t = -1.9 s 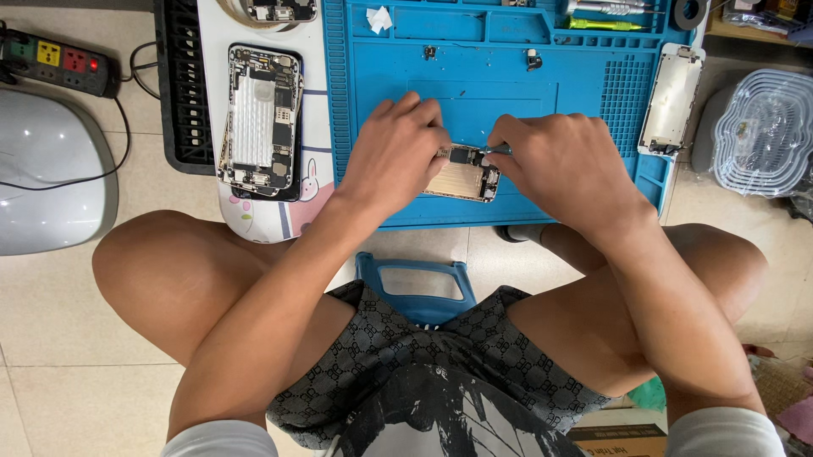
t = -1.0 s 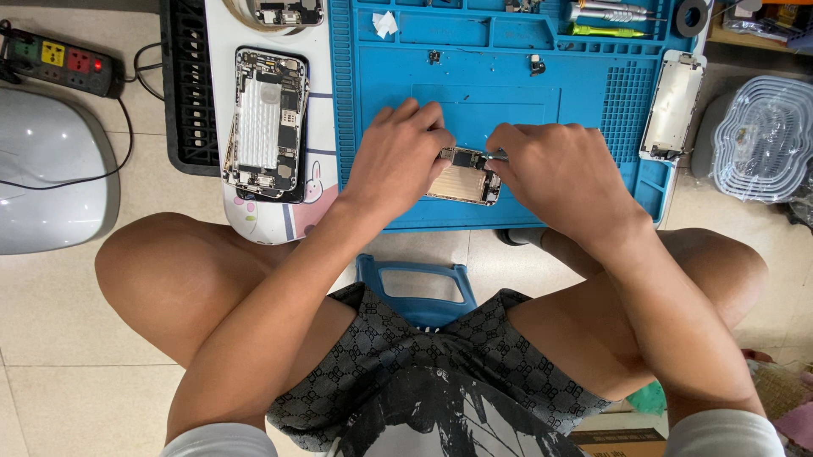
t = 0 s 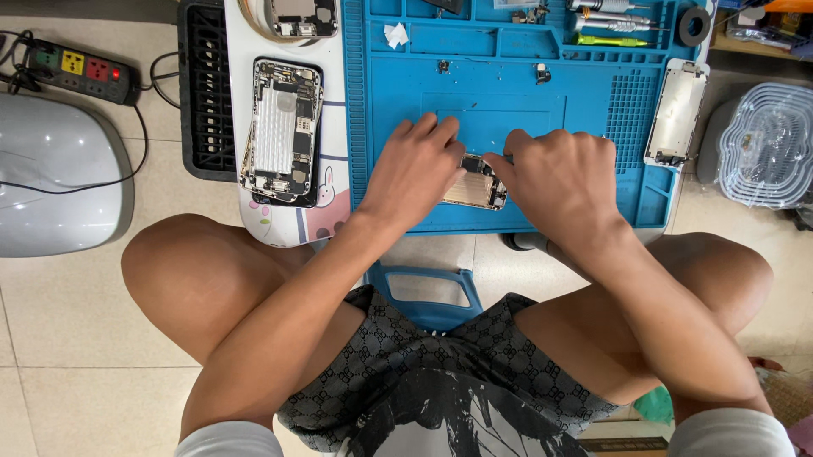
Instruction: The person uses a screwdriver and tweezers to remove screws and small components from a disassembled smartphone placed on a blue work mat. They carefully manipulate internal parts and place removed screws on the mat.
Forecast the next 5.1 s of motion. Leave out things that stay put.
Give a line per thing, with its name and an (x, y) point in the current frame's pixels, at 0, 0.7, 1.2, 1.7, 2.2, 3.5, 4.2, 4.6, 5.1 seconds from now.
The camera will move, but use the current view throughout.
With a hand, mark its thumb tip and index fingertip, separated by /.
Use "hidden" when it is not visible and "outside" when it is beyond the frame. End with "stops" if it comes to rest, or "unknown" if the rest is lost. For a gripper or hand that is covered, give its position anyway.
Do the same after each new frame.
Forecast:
teal precision screwdriver: (509, 157) (527, 158) (624, 169) (624, 161) (625, 157) (582, 157) (579, 158) stops
opened gold smartphone chassis: (460, 180) (462, 179) (465, 175) (471, 181) (478, 183) (486, 184) stops
left hand: (455, 167)/(449, 161) (465, 163)/(458, 159) (454, 154)/(460, 158) (477, 177)/(469, 158) (475, 170)/(475, 164) (510, 153)/(514, 144) (515, 165)/(518, 157) stops
right hand: (498, 164)/(519, 158) (506, 152)/(522, 142) (616, 154)/(628, 140) (619, 146)/(622, 151) (616, 142)/(620, 148) (567, 150)/(577, 145) (576, 147)/(571, 157) stops

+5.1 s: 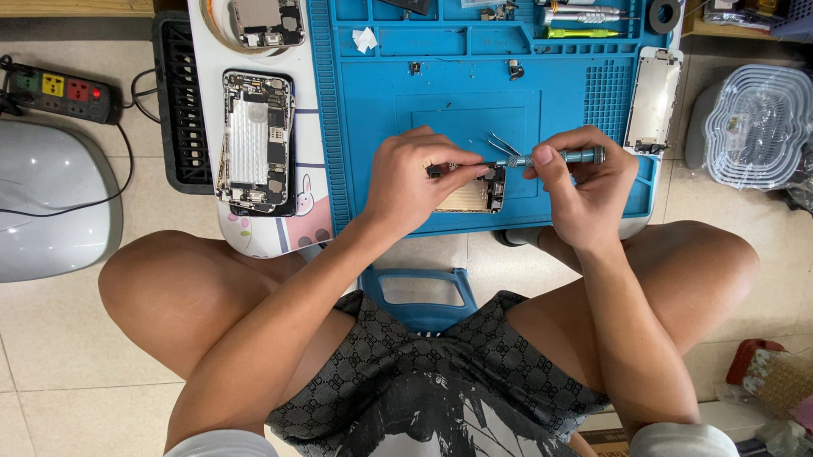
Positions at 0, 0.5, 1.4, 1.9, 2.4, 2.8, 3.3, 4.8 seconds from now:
teal precision screwdriver: (545, 159) (544, 160) (512, 155) (510, 154) (507, 153) (506, 154) (507, 155) (526, 149)
left hand: (484, 166)/(484, 161) (483, 167)/(484, 162) (446, 180)/(444, 165) (447, 178)/(444, 164) (447, 179)/(443, 165) (447, 178)/(444, 164) (447, 180)/(446, 166) (468, 171)/(467, 154)
right hand: (538, 146)/(537, 157) (537, 148)/(536, 160) (485, 143)/(498, 150) (485, 141)/(496, 148) (481, 142)/(492, 150) (477, 144)/(491, 149) (478, 146)/(491, 149) (522, 132)/(521, 150)

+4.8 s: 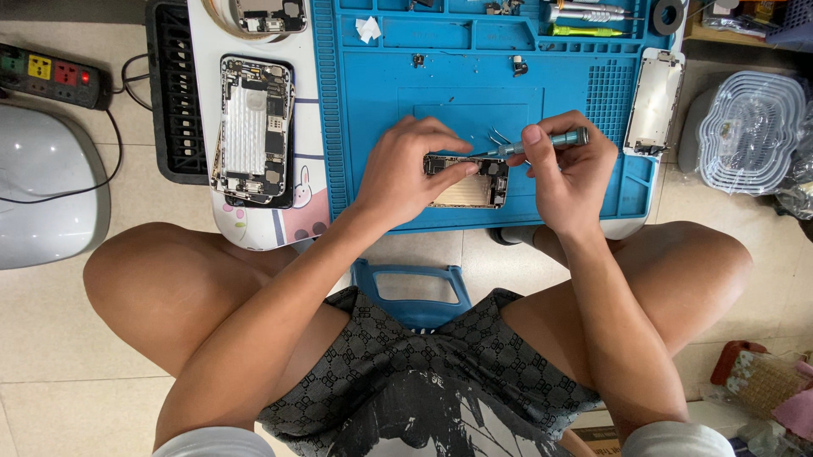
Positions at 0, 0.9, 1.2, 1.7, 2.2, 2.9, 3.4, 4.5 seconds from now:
teal precision screwdriver: (531, 146) (538, 142) (547, 138) (553, 137) (558, 139) (557, 142) (553, 144) (515, 146)
left hand: (471, 167)/(470, 150) (475, 156)/(486, 150) (483, 157)/(494, 149) (495, 154)/(506, 144) (494, 155)/(507, 149) (490, 158)/(503, 153) (489, 166)/(497, 149) (454, 175)/(451, 161)
right hand: (528, 128)/(526, 147) (536, 125)/(532, 142) (552, 120)/(543, 140) (568, 114)/(550, 133) (572, 114)/(557, 135) (564, 118)/(550, 137) (565, 119)/(550, 138) (498, 133)/(499, 145)

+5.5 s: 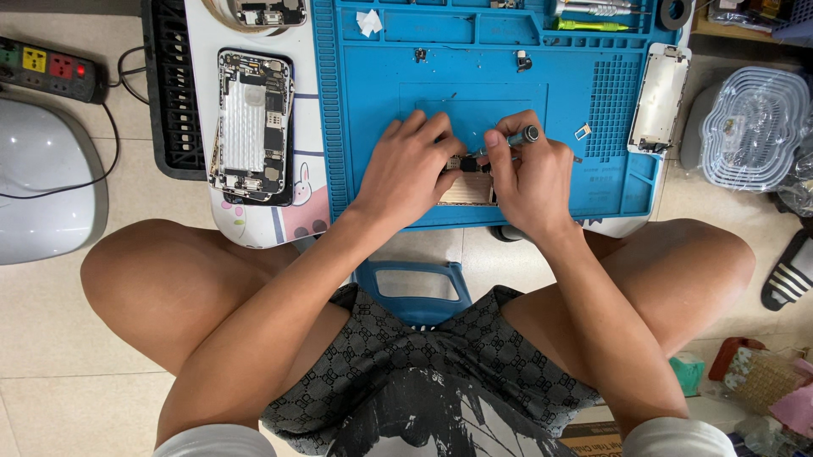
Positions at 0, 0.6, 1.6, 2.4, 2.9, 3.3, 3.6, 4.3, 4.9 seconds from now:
teal precision screwdriver: (513, 141) (509, 144) (507, 146) (507, 147) (498, 155) (495, 156) (473, 159) (494, 152) (479, 157)
right hand: (492, 128)/(496, 140) (486, 134)/(493, 143) (483, 138)/(491, 146) (485, 138)/(492, 147) (468, 146)/(485, 152) (473, 145)/(486, 133) (478, 152)/(487, 153) (493, 154)/(497, 144) (481, 168)/(481, 140)

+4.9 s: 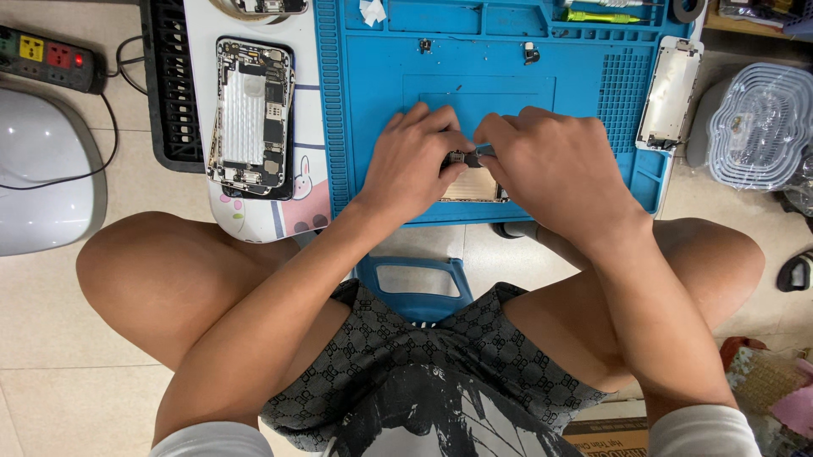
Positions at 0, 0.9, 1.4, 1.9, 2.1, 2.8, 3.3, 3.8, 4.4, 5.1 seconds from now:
teal precision screwdriver: (485, 150) hidden hidden (475, 155) (483, 155) (483, 153) (483, 158) (481, 159) (468, 159) (483, 157)
right hand: (487, 162)/(488, 132) (485, 152)/(505, 148) (485, 147)/(510, 141) (479, 150)/(490, 146) (493, 154)/(499, 145) (484, 151)/(497, 145) (487, 159)/(497, 151) (483, 161)/(496, 153) (486, 162)/(507, 157) (489, 155)/(499, 151)

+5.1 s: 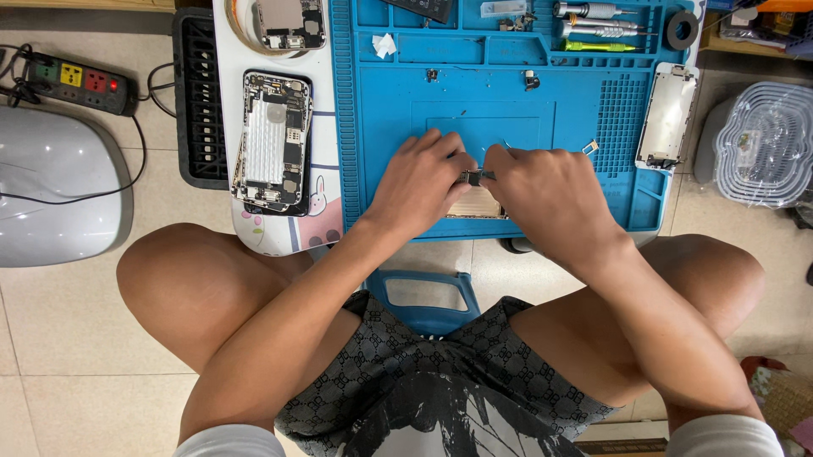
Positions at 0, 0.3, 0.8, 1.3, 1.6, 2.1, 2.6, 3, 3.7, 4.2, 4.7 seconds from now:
teal precision screwdriver: (486, 175) (485, 174) (477, 181) (486, 179) (482, 175) (484, 171) (480, 173) (487, 169) (487, 171) (521, 174) (596, 150)
left hand: (464, 187)/(467, 172) (463, 184)/(464, 169) (466, 187)/(466, 170) (465, 188)/(466, 169) (468, 183)/(466, 167) (467, 188)/(466, 166) (464, 183)/(466, 163) (464, 185)/(466, 167) (467, 183)/(468, 165) (467, 185)/(468, 168) (460, 169)/(471, 157)
right hand: (492, 173)/(502, 170) (489, 172)/(504, 168) (493, 180)/(496, 174) (497, 178)/(504, 176) (486, 173)/(507, 173) (482, 169)/(509, 171) (490, 176)/(499, 175) (482, 165)/(511, 174) (482, 173)/(504, 171) (508, 167)/(514, 166) (588, 138)/(593, 130)

